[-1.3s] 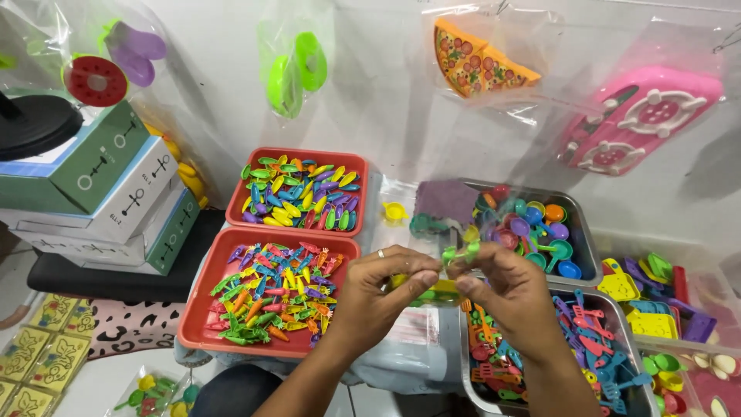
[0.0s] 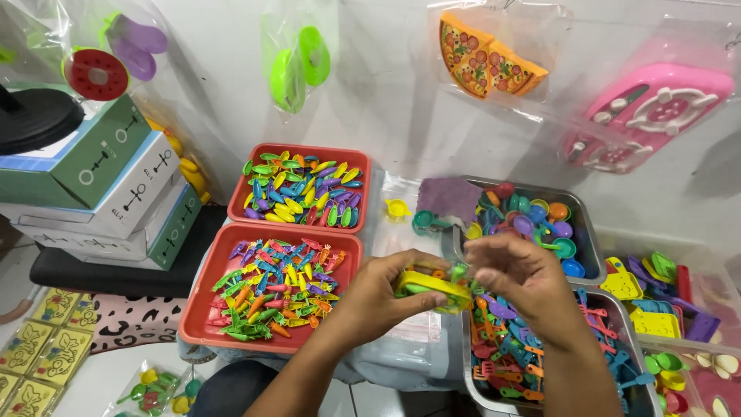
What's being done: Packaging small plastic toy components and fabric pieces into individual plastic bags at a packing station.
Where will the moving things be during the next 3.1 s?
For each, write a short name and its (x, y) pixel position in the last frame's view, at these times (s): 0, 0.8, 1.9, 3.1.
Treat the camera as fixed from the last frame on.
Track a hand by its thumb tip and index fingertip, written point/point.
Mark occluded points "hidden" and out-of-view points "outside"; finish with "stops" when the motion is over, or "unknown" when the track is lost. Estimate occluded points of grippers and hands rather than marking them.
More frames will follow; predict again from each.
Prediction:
clear plastic bag with yellow and green toy pieces: (440, 287) (434, 279) (430, 269) (426, 268)
left hand: (444, 302)/(448, 272) (445, 290)/(441, 258) (439, 288)/(433, 254) (428, 264)/(422, 245)
right hand: (475, 274)/(470, 249) (453, 277)/(451, 253) (458, 269)/(459, 262) (446, 279)/(448, 264)

